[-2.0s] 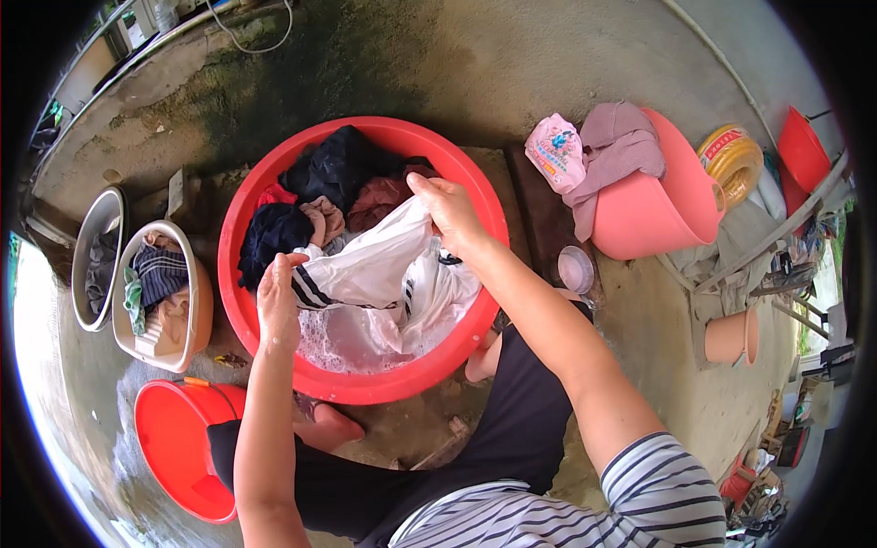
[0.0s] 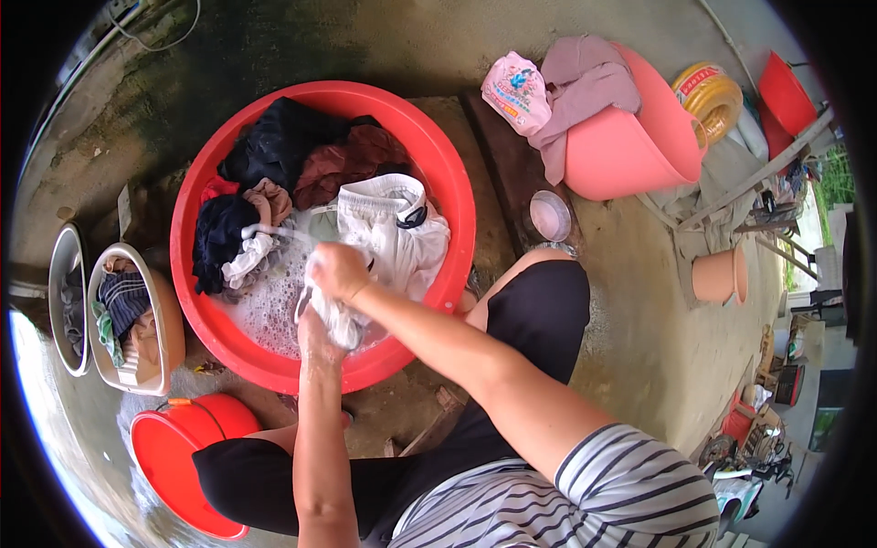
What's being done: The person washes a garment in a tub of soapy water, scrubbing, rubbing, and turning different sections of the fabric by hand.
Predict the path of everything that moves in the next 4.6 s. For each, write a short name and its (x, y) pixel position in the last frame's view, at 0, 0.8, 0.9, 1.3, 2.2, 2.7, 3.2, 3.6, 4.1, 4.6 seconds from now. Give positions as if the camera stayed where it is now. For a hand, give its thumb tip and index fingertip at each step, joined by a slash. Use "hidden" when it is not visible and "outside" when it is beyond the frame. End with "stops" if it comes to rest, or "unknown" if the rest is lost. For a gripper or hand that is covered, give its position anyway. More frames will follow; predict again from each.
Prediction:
white shorts with black stripes: (381, 253) (376, 257) (373, 255) (380, 269) (365, 272) (372, 263) (376, 262) (341, 278) (369, 267) (352, 297)
left hand: (313, 293)/(325, 284) (307, 307)/(318, 305) (296, 303)/(310, 302) (281, 335)/(279, 329) (277, 322)/(295, 316) (267, 307)/(255, 302) (309, 316)/(305, 320) (272, 318)/(273, 323) (292, 304)/(313, 299) (302, 306)/(305, 300)
right hand: (309, 272)/(317, 266) (314, 272)/(324, 276) (319, 260)/(330, 266) (333, 335)/(335, 328) (271, 343)/(278, 337) (344, 323)/(347, 315) (358, 280)/(354, 275) (356, 202)/(358, 206) (325, 326)/(324, 313) (343, 255)/(349, 247)

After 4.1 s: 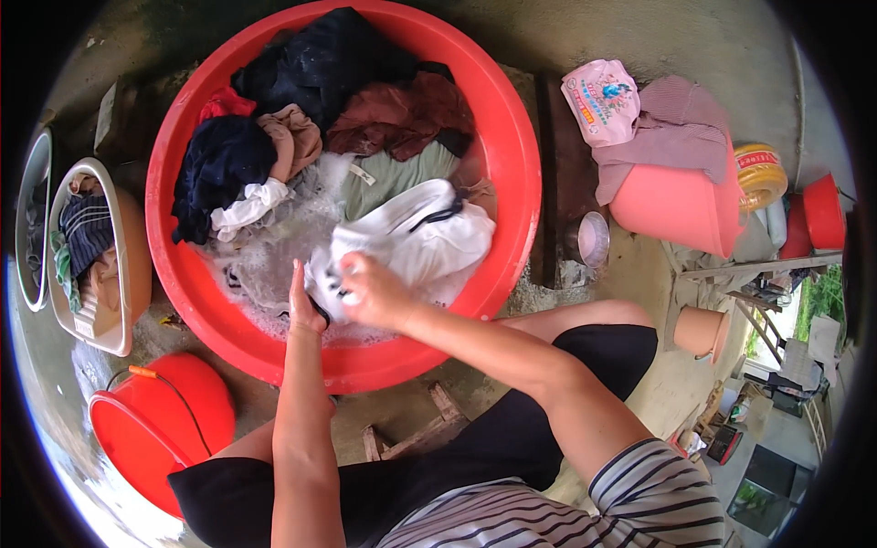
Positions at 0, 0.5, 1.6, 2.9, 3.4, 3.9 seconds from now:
white shorts with black stripes: (404, 242) (373, 272) (372, 248) (379, 258) (396, 261) (415, 260)
left hand: (296, 264)/(323, 261) (310, 270)/(313, 262) (287, 272)/(278, 262) (289, 274)/(309, 263) (331, 270)/(345, 266) (350, 265)/(365, 268)
right hand: (338, 306)/(340, 291) (374, 219)/(383, 210) (392, 192)/(406, 199) (293, 276)/(305, 271) (305, 270)/(311, 266) (344, 244)/(354, 247)

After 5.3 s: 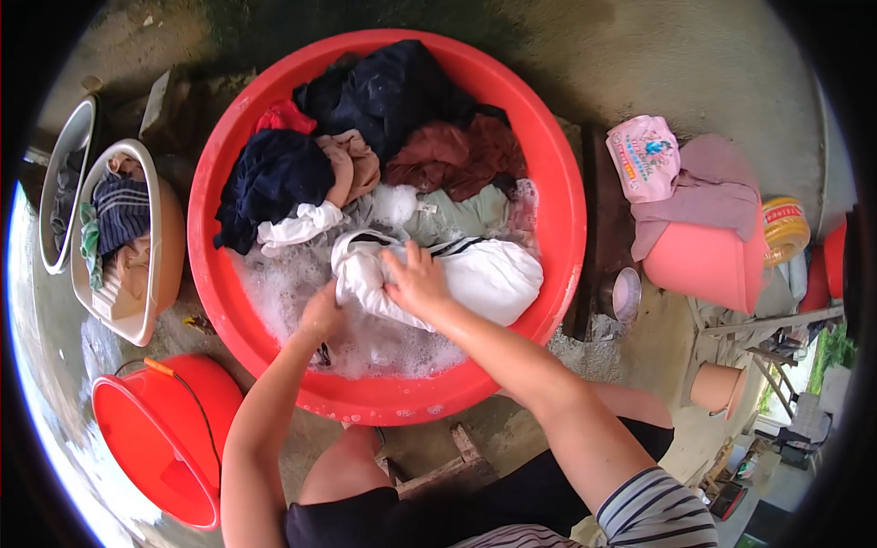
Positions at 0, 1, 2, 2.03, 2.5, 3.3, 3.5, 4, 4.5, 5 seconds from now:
white shorts with black stripes: (441, 278) (402, 295) (401, 311) (404, 309) (429, 303) (430, 300) (426, 305) (437, 297) (404, 310) (399, 304)
left hand: (343, 305)/(338, 289) (335, 281)/(335, 292) (348, 310)/(360, 302) (343, 309)/(357, 301) (329, 296)/(317, 293) (352, 287)/(366, 301) (295, 276)/(301, 283) (355, 299)/(371, 302) (329, 293)/(349, 300) (290, 288)/(305, 292)
right hand: (393, 282)/(388, 253) (433, 246)/(452, 240) (321, 365)/(319, 347) (321, 345)/(323, 330) (365, 335)/(357, 316) (364, 266)/(374, 265) (387, 260)/(396, 261) (352, 267)/(358, 264) (306, 371)/(301, 354) (375, 249)/(382, 254)

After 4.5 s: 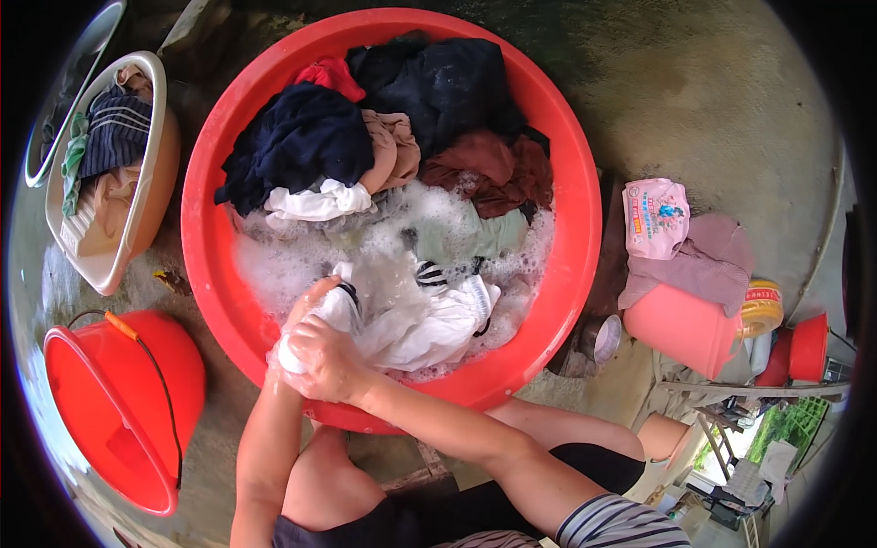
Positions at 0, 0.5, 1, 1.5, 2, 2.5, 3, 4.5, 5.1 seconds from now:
white shorts with black stripes: (408, 318) (395, 307) (411, 312) (401, 322) (387, 312) (431, 314) (409, 315) (418, 241) (594, 129)
left hand: (327, 282)/(346, 293) (282, 266)/(295, 273) (304, 281)/(325, 285) (298, 282)/(315, 292) (298, 270)/(311, 269) (328, 285)/(337, 281) (373, 323)/(373, 295) (475, 369)/(485, 226) unknown
right hand: (291, 368)/(289, 348) (380, 242)/(386, 248) (287, 281)/(296, 274) (289, 364)/(280, 340) (372, 240)/(382, 241) (314, 265)/(328, 260) (476, 307)/(484, 306) (464, 275)/(479, 245) (774, 114)/(759, 103)

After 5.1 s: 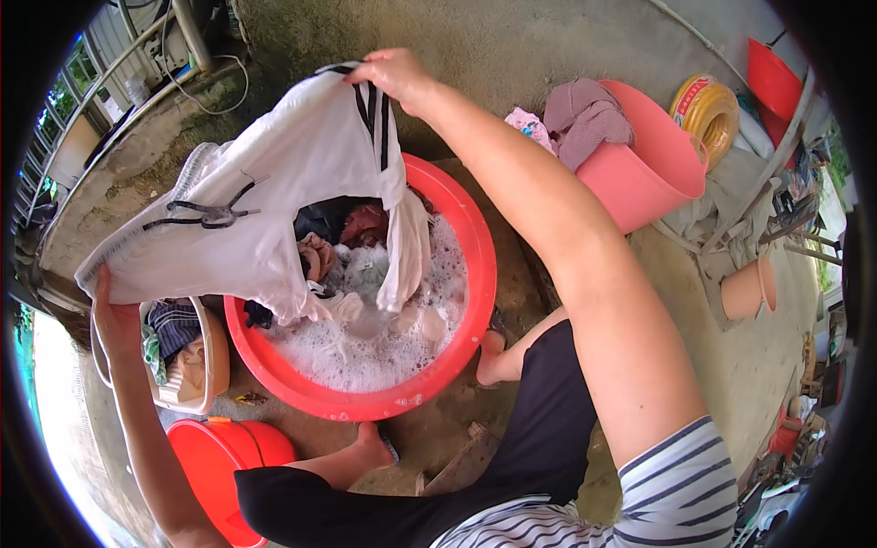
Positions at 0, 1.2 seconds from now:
white shorts with black stripes: (274, 205) (363, 328)
left hand: (104, 272)/(111, 255) (372, 400)/(389, 399)
right hand: (344, 78)/(352, 75) (440, 258)/(442, 259)

